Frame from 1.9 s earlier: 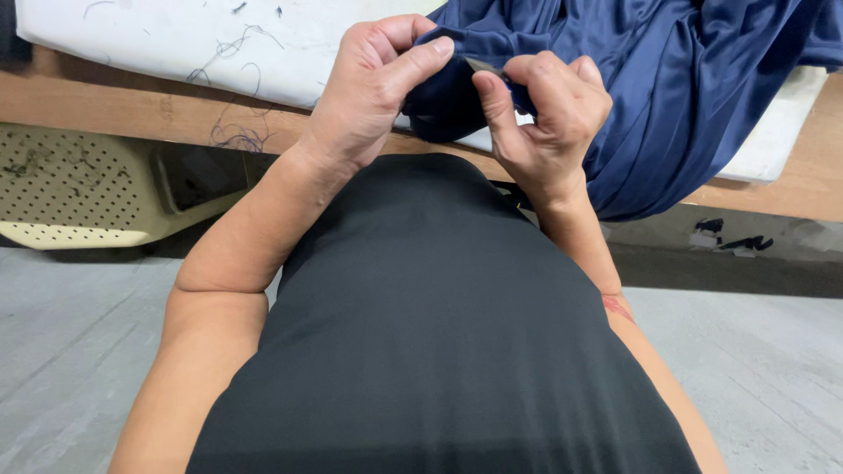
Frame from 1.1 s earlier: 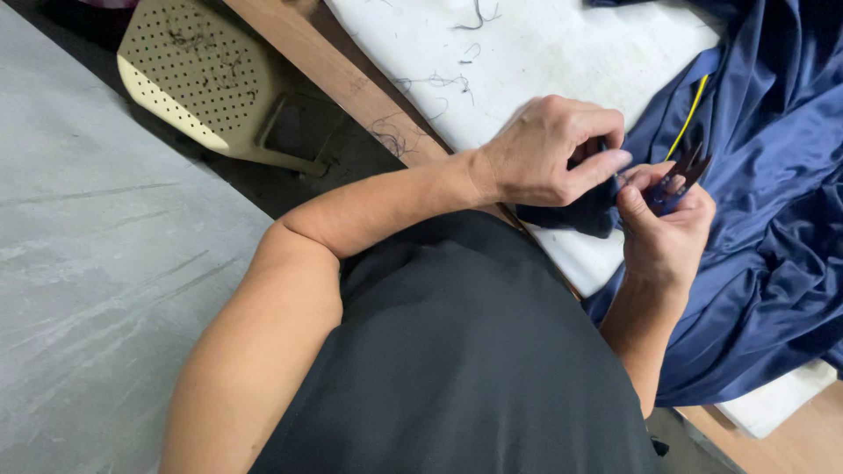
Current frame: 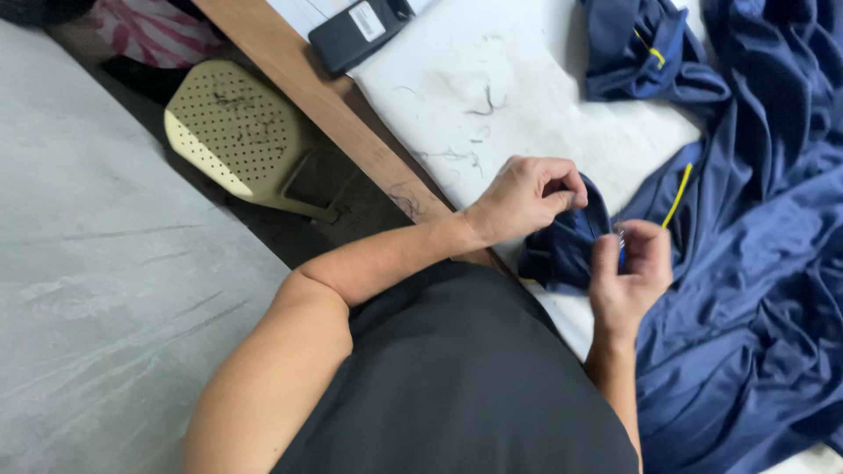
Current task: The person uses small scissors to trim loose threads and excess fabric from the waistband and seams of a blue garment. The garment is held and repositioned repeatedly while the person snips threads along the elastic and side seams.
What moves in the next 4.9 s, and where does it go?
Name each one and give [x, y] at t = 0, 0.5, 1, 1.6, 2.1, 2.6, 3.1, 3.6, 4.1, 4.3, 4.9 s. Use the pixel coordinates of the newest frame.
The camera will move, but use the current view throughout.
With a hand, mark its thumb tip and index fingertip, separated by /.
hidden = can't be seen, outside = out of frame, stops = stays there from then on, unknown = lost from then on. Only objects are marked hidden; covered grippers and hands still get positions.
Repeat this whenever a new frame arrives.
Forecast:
small blue-handled thread snips: [620, 248] [599, 225] [613, 216] [626, 211] [630, 260] [573, 281] [699, 240] [644, 253] [648, 253] [643, 249] [659, 238]
navy track pants with yellow piping: [569, 244] [567, 250] [607, 213] [601, 222] [593, 222] [623, 227] [615, 243] [617, 244] [618, 244] [616, 244] [609, 246]
left hand: [580, 198]/[583, 197] [565, 183]/[564, 184] [595, 178]/[584, 177] [594, 182]/[587, 185] [549, 139]/[569, 137] [600, 212]/[628, 187] [595, 225]/[629, 199] [602, 230]/[637, 204] [603, 227]/[637, 203] [603, 228]/[636, 205] [602, 225]/[631, 198]
right hand: [612, 231]/[619, 231] [592, 223]/[602, 225] [604, 214]/[623, 216] [627, 213]/[633, 221] [614, 254]/[633, 248] [579, 263]/[586, 253] [667, 213]/[654, 216] [628, 249]/[642, 252] [634, 242]/[643, 250] [634, 239]/[642, 251] [644, 211]/[648, 222]

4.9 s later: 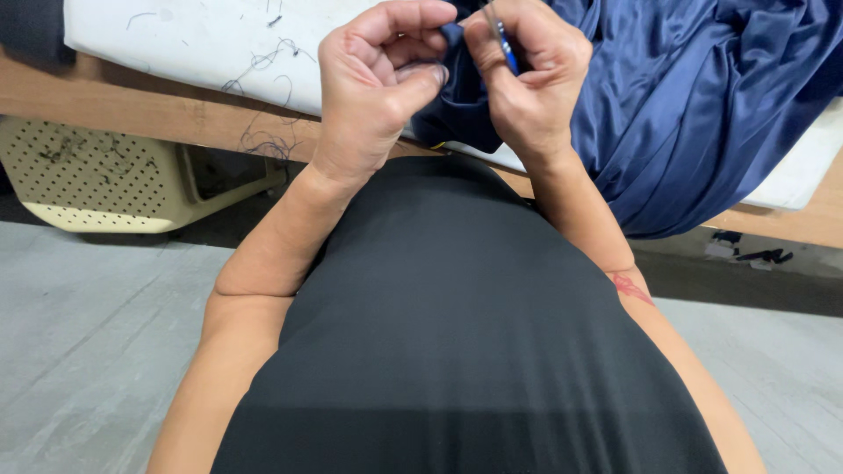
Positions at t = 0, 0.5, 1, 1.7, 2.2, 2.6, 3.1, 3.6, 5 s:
small blue-handled thread snips: [503, 42] [511, 25] [488, 48] [530, 68] [465, 140] [459, 171] [463, 191] [473, 85] [617, 10]
navy track pants with yellow piping: [461, 92] [461, 88] [470, 99] [462, 96] [465, 63] [460, 75] [439, 86] [406, 68] hidden
left hand: [439, 73]/[443, 18] [451, 62]/[430, 45] [439, 70]/[443, 33] [427, 69]/[424, 22] [420, 49]/[395, 39] unknown
right hand: [468, 22]/[479, 32] [470, 8]/[475, 31] [501, 40]/[505, 60] [492, 92]/[511, 68] [478, 127]/[467, 108] [474, 144]/[465, 140] [478, 165]/[473, 158] [469, 73]/[459, 69] [599, 17]/outside

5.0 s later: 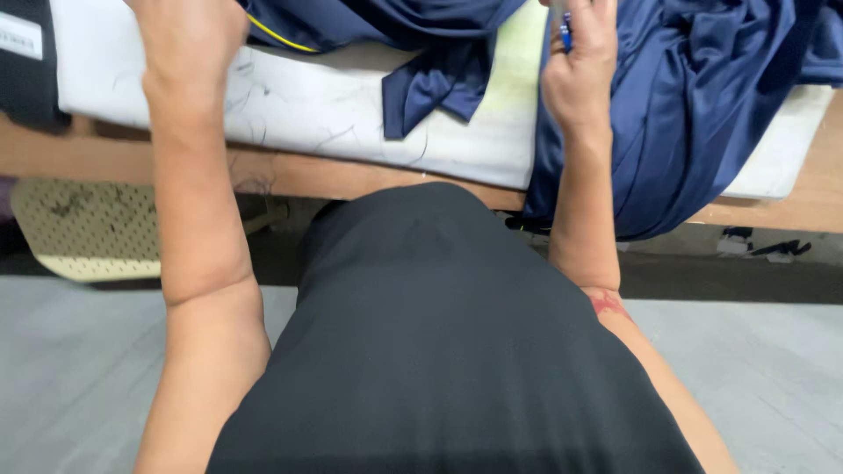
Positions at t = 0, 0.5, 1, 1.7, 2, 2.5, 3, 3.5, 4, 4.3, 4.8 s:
small blue-handled thread snips: [565, 29] [569, 14] outside outside [665, 4] [642, 43] [653, 46] hidden hidden hidden outside
navy track pants with yellow piping: hidden outside outside [480, 68] [498, 62] [494, 72] [499, 77] [567, 29] outside [523, 47] hidden
right hand: [550, 36]/outside outside outside outside [620, 7]/[600, 26] [632, 34]/[596, 16] [642, 51]/[612, 28] [563, 92]/[578, 43] [642, 36]/outside [621, 44]/[631, 8] outside

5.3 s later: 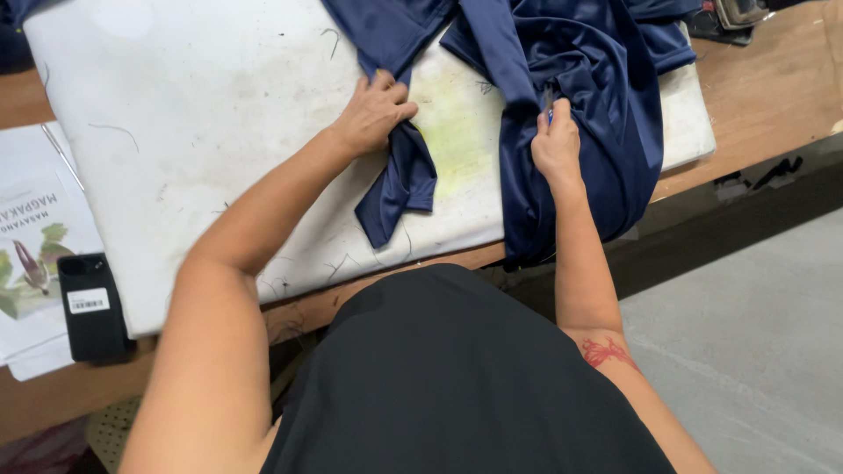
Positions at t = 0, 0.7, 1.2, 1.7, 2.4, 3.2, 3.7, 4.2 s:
small blue-handled thread snips: [549, 108] [548, 42] [511, 109] [518, 191] hidden hidden [450, 231] [437, 278]
navy track pants with yellow piping: [393, 86] [428, 188] [505, 290] [443, 352] [432, 392] [418, 371] [410, 364] [408, 429]
left hand: [391, 138]/[418, 115] [355, 364]/[364, 311] [511, 277]/[506, 204] [413, 299]/[424, 246] [382, 279]/[376, 294] [414, 292]/[393, 244] [397, 266]/[391, 259] [402, 283]/[389, 274]
right hand: [542, 106]/[551, 104] [557, 60]/[556, 22] [519, 111]/[501, 90] [514, 185]/[498, 178] [440, 268]/[427, 240] [439, 270]/[426, 258] [437, 244]/[428, 230] [425, 279]/[437, 273]

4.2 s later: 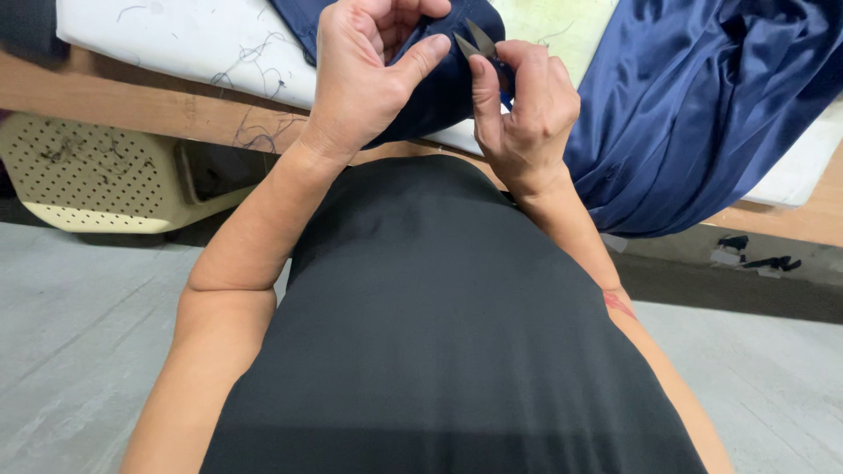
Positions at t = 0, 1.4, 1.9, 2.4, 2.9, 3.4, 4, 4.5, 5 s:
small blue-handled thread snips: [490, 61] [506, 48] [462, 45] [485, 54] [537, 16] [478, 42] [477, 45] [475, 47] [483, 36]
left hand: [445, 40]/[439, 12] [428, 55]/[452, 10] [439, 62]/outside [438, 61]/[430, 9] [424, 36]/[428, 10] [425, 35]/[424, 12] [422, 37]/[420, 8] [426, 38]/[427, 9] [433, 37]/[431, 14]
right hand: [476, 53]/[496, 52] [465, 42]/[491, 16] [445, 19]/[462, 26] [453, 39]/[473, 37] [534, 13]/[510, 25] [462, 39]/[483, 54] outside/[501, 24] [463, 46]/[494, 46] [481, 33]/[506, 39]

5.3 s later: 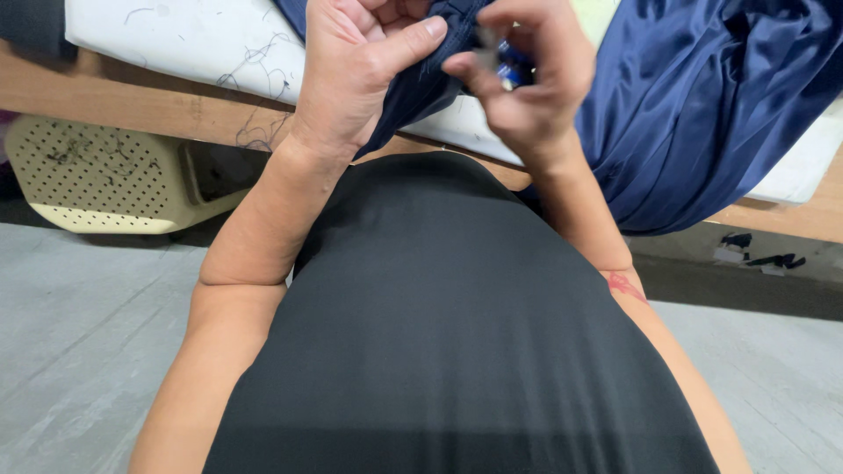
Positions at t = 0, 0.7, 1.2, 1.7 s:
small blue-handled thread snips: [503, 63] [513, 30] outside [582, 12]
navy track pants with yellow piping: [424, 72] [444, 62] [436, 49] [420, 44]
left hand: [440, 25]/[435, 8] [447, 26]/outside outside outside
right hand: [455, 52]/[496, 31] [463, 7]/[485, 18] outside/[532, 20] [510, 33]/[537, 5]

